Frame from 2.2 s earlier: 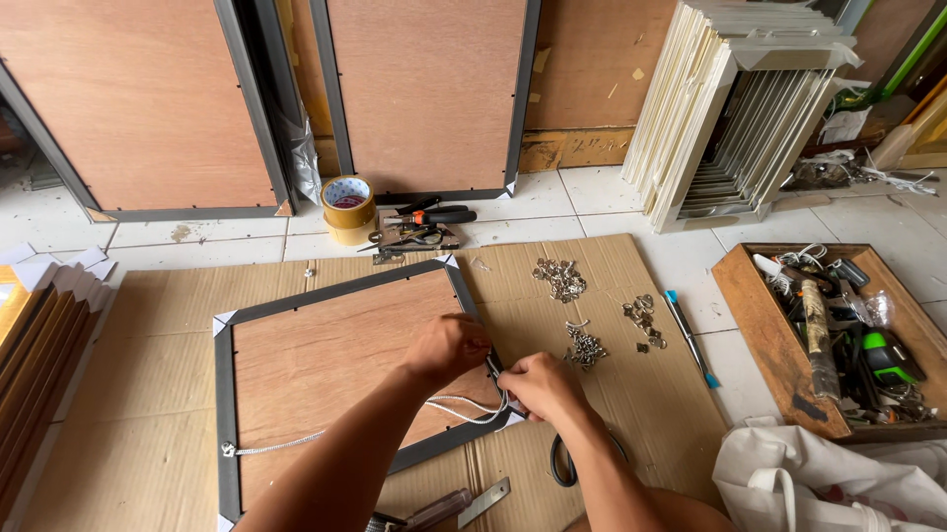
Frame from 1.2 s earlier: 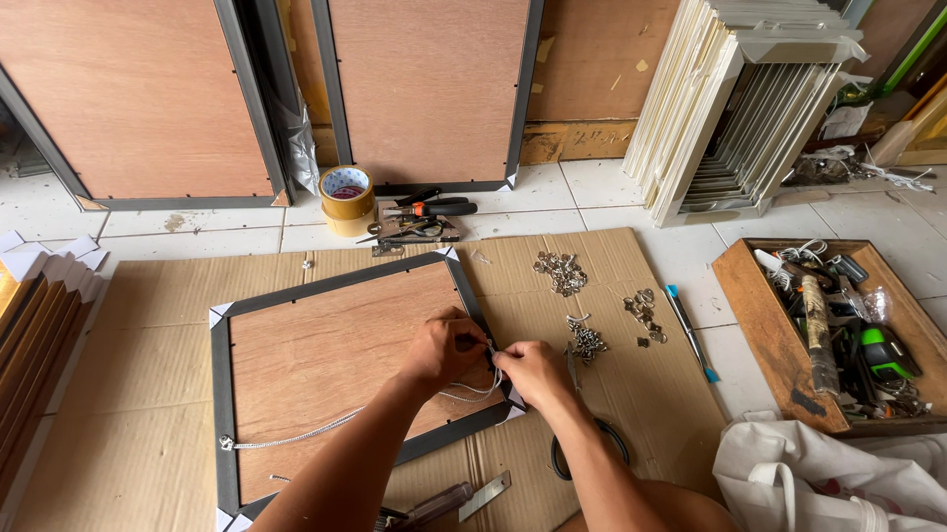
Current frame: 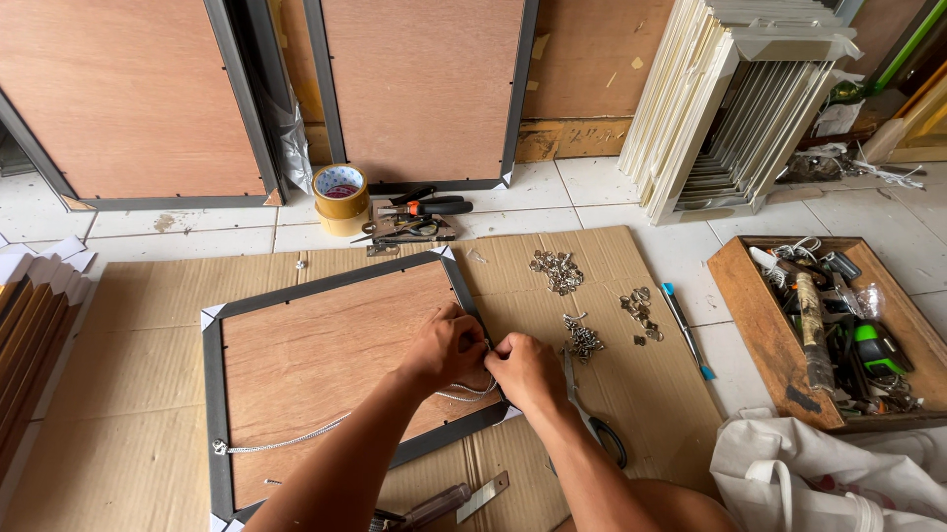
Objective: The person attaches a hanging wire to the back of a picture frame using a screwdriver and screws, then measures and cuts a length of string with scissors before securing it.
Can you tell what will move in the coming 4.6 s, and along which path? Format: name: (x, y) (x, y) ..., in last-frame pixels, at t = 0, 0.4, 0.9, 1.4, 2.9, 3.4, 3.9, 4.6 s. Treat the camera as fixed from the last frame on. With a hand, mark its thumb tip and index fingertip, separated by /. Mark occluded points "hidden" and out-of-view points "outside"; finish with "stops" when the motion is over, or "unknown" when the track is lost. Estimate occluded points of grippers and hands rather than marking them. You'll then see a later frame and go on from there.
white hanging string: (340, 420) (337, 420) (339, 422) (345, 401) (354, 395) (364, 390) (365, 389) (356, 392)
left hand: (483, 349)/(479, 341) (480, 349)/(478, 342) (479, 323)/(486, 327) (478, 335)/(483, 335) (476, 354)/(480, 344) (476, 350)/(470, 349) (478, 349)/(473, 346) (477, 331)/(483, 314)
right hand: (492, 354)/(493, 359) (491, 348)/(494, 354) (482, 334)/(487, 333) (494, 326)/(500, 313) (482, 343)/(490, 348) (503, 338)/(496, 335) (488, 334)/(485, 329) (492, 335)/(508, 324)

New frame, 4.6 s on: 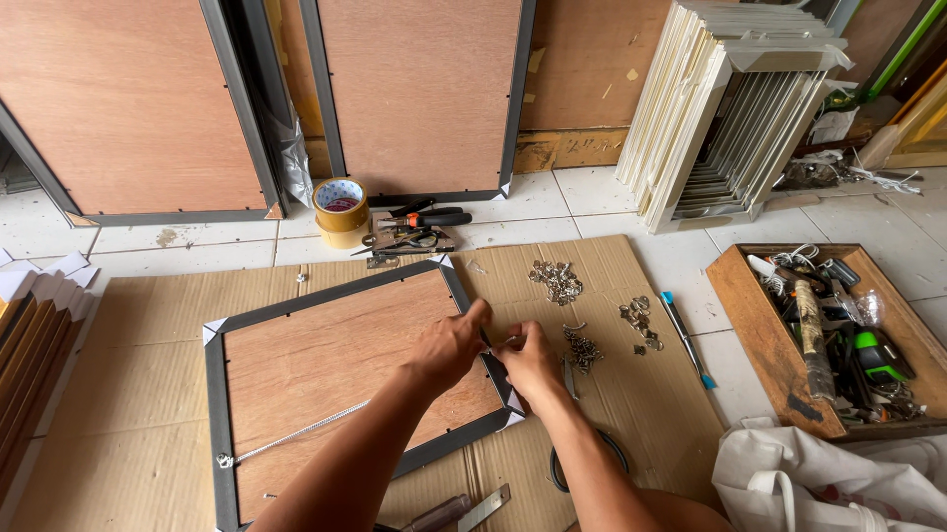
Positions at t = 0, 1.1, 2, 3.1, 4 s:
white hanging string: (360, 406) (354, 412) (345, 415) (336, 420) (348, 413)
left hand: (480, 343)/(485, 327) (489, 343)/(460, 319) (485, 343)/(467, 320) (469, 342)/(462, 324) (480, 343)/(480, 324)
right hand: (495, 347)/(510, 335) (503, 344)/(506, 328) (493, 355)/(490, 348) (488, 355)/(491, 340) (487, 352)/(504, 343)

